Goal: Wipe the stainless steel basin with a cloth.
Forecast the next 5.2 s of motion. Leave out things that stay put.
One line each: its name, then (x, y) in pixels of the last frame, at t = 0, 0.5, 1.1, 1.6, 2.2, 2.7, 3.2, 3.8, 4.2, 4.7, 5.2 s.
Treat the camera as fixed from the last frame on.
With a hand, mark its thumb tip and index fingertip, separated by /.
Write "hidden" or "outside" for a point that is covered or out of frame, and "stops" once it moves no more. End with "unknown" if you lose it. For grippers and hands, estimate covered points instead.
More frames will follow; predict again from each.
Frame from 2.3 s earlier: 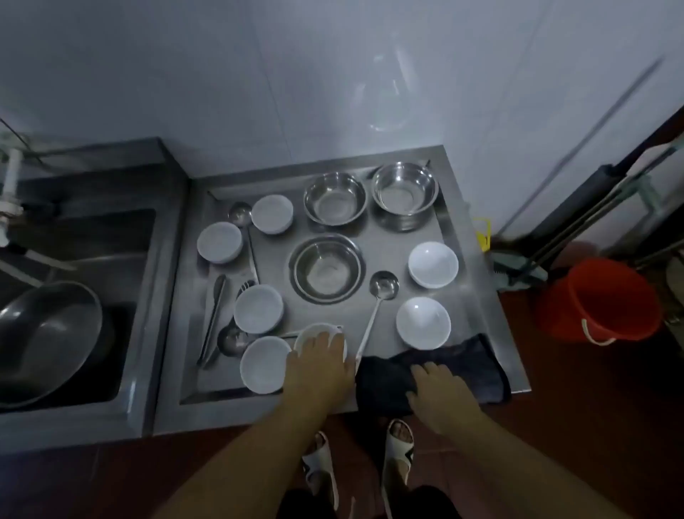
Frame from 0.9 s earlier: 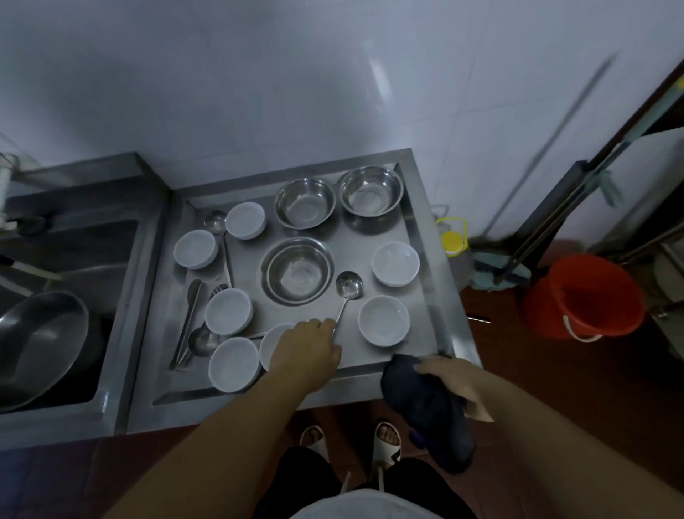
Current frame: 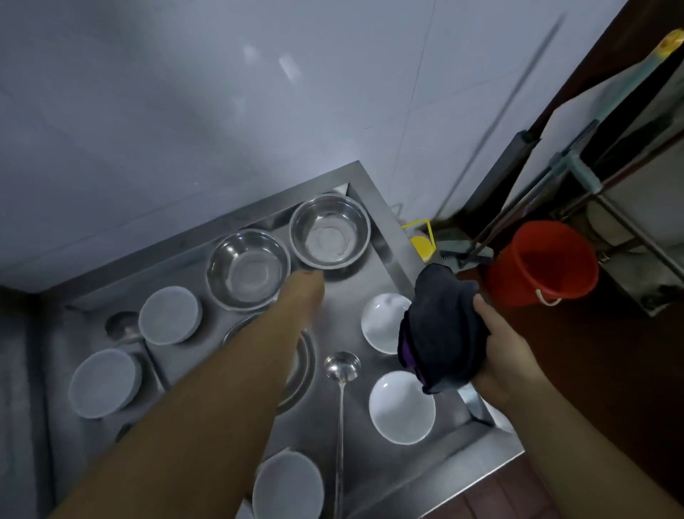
dark gray and purple cloth: (440, 330) (436, 326) (432, 333) outside outside outside outside outside outside outside outside
stainless steel basin: (329, 231) (332, 253) (336, 294) (382, 480) outside outside outside outside outside outside outside
right hand: (471, 300)/(450, 298) (466, 300)/(444, 299) (459, 290)/(424, 292) outside (90, 499)/(142, 485) outside outside outside outside outside outside

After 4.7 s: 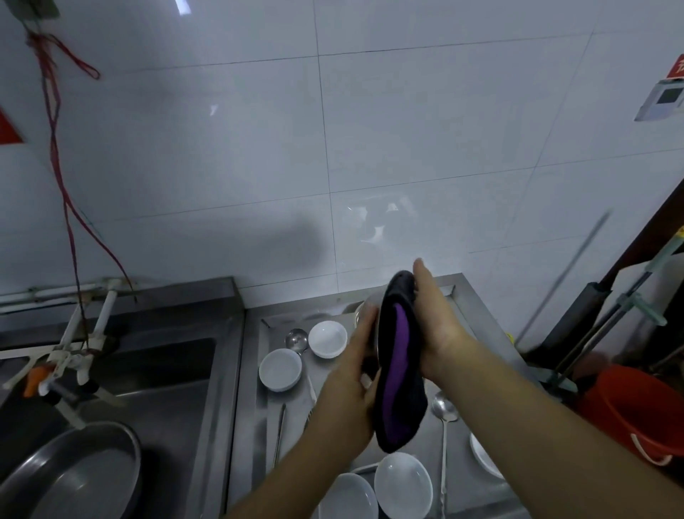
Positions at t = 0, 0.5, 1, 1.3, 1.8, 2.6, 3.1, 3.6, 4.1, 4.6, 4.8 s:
dark gray and purple cloth: (400, 362) (416, 375) (419, 399) (440, 352) (409, 327) (413, 369) (404, 359) (418, 340) (429, 358) (433, 383) (437, 390)
stainless steel basin: (379, 337) (380, 304) (361, 305) (359, 326) (394, 356) (404, 293) (398, 282) (402, 298) (380, 309) (366, 326) (374, 326)
left hand: (394, 360)/(377, 312) (317, 327)/(330, 334) (320, 320)/(333, 308) (338, 302)/(345, 300) (380, 307)/(398, 294) (385, 294)/(402, 271) (387, 304)/(408, 289) (395, 319)/(414, 299) (402, 348)/(419, 330) (386, 375)/(400, 359) (371, 356)/(378, 333)
right hand: (406, 261)/(368, 302) (411, 284)/(392, 304) (427, 307)/(391, 331) (455, 282)/(425, 298) (405, 305)/(384, 287) (414, 305)/(389, 315) (400, 293)/(398, 288) (422, 276)/(391, 293) (421, 273)/(396, 302) (417, 325)/(415, 323) (423, 339)/(422, 334)

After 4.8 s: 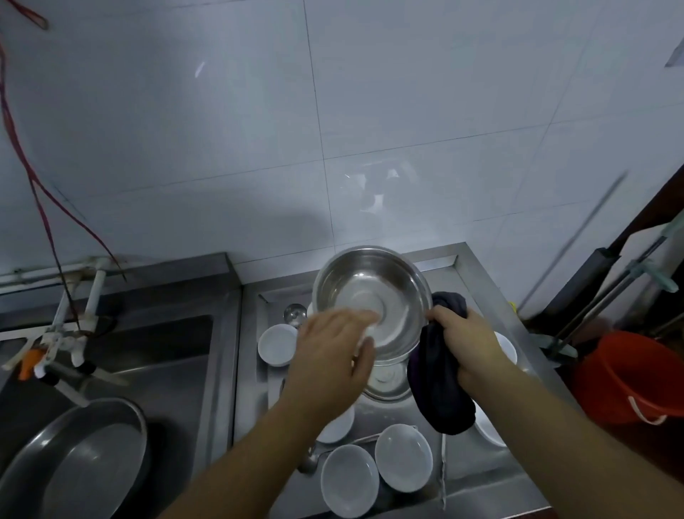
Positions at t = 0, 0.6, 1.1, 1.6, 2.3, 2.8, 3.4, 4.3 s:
dark gray and purple cloth: (438, 369) (511, 347) (526, 315) (495, 312) (504, 310) (467, 319) (431, 306) (365, 328)
stainless steel basin: (372, 304) (440, 299) (469, 288) (449, 289) stops
stainless steel basin: (379, 294) (379, 294) (379, 294) (379, 294) (379, 294) (382, 297) (374, 309) (355, 307)
left hand: (368, 338)/(375, 313) (398, 311)/(396, 311) (445, 305)/(448, 300) (429, 308)/(437, 302) (406, 323)/(410, 325) (378, 323)/(380, 325) (361, 323)/(365, 323) (350, 340)/(320, 292)
right hand: (424, 317)/(423, 312) (482, 304)/(486, 298) (505, 286)/(506, 288) (480, 288)/(486, 290) (488, 281)/(495, 286) (448, 291)/(457, 296) (429, 271)/(421, 278) (361, 299)/(364, 303)

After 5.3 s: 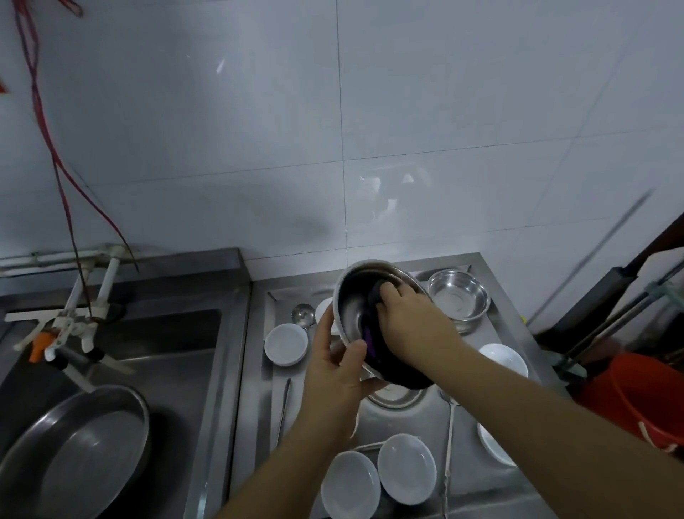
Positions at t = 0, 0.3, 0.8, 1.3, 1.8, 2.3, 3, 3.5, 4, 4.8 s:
dark gray and purple cloth: (385, 345) (390, 389) (383, 318) (395, 367) (405, 357) (398, 395) (360, 335) (402, 324) (369, 347) (406, 314)
stainless steel basin: (376, 319) (390, 309) (373, 308) (390, 302) (378, 315) (356, 322) (349, 361) (364, 335) (348, 293) (371, 307)
left hand: (368, 345)/(349, 302) (362, 331)/(353, 298) (361, 325)/(352, 290) (378, 345)/(361, 295) (369, 370)/(366, 313) (310, 335)/(324, 328) (336, 314)/(360, 305) (338, 314)/(362, 304) (334, 306)/(352, 281) (373, 328)/(393, 303)
right hand: (379, 303)/(384, 297) (356, 322)/(351, 325) (386, 290)/(387, 267) (373, 297)/(359, 297) (396, 282)/(378, 303) (402, 309)/(374, 338) (358, 355)/(342, 317) (398, 260)/(381, 257) (369, 313)/(338, 319) (405, 264)/(380, 278)

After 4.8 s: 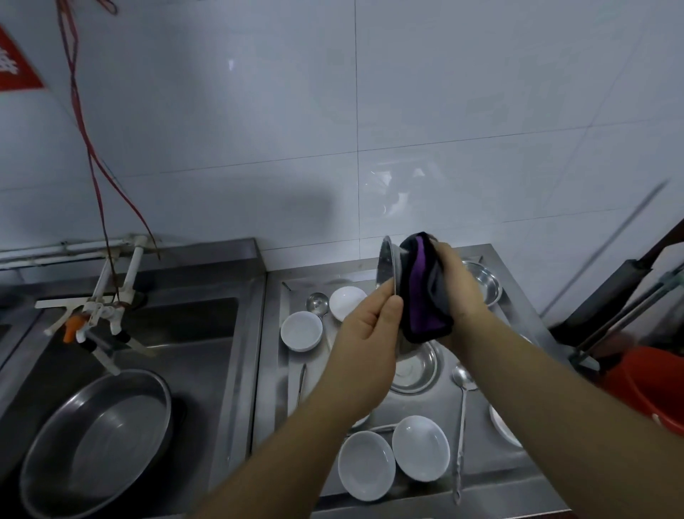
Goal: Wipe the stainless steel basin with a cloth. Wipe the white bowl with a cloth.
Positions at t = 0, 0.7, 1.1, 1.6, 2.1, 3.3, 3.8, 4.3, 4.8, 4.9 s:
dark gray and purple cloth: (423, 289) (439, 304) (444, 329) (451, 339) (494, 349) (520, 288) (514, 291) (539, 321) (554, 340) (554, 332)
stainless steel basin: (391, 280) (384, 286) (387, 296) (389, 300) (433, 316) (477, 281) (469, 284) stops
white bowl: (517, 349) (517, 349) (517, 349) (517, 349) (517, 349) (517, 349) (517, 349) (517, 349) (511, 344) (508, 335)
left hand: (394, 297)/(412, 275) (412, 323)/(426, 313) (410, 344)/(421, 331) (406, 357)/(412, 338) (382, 309)/(387, 309) (448, 287)/(451, 284) (440, 287)/(437, 284) (490, 339)/(479, 336) (492, 347)/(491, 353) (489, 338)/(490, 341)
right hand: (423, 241)/(398, 255) (431, 254)/(413, 271) (426, 280)/(432, 293) (442, 312)/(450, 305) (483, 321)/(484, 314) (514, 279)/(521, 275) (508, 278)/(512, 279) (529, 307)/(543, 304) (541, 322)/(555, 319) (545, 310)/(553, 313)

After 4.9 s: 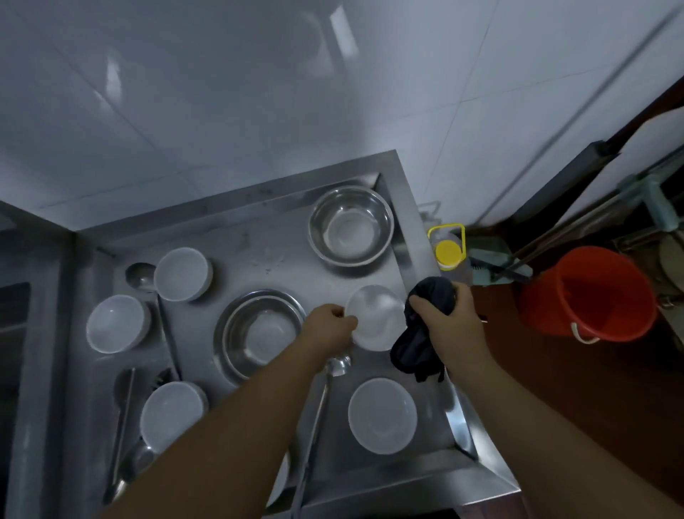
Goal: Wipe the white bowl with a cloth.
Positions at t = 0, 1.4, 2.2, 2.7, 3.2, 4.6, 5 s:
dark gray and purple cloth: (422, 330) outside outside outside outside outside outside
white bowl: (375, 318) outside outside outside outside outside outside
left hand: (351, 323)/(355, 325) outside outside outside outside outside outside
right hand: (411, 300)/(431, 293) outside outside outside outside outside outside

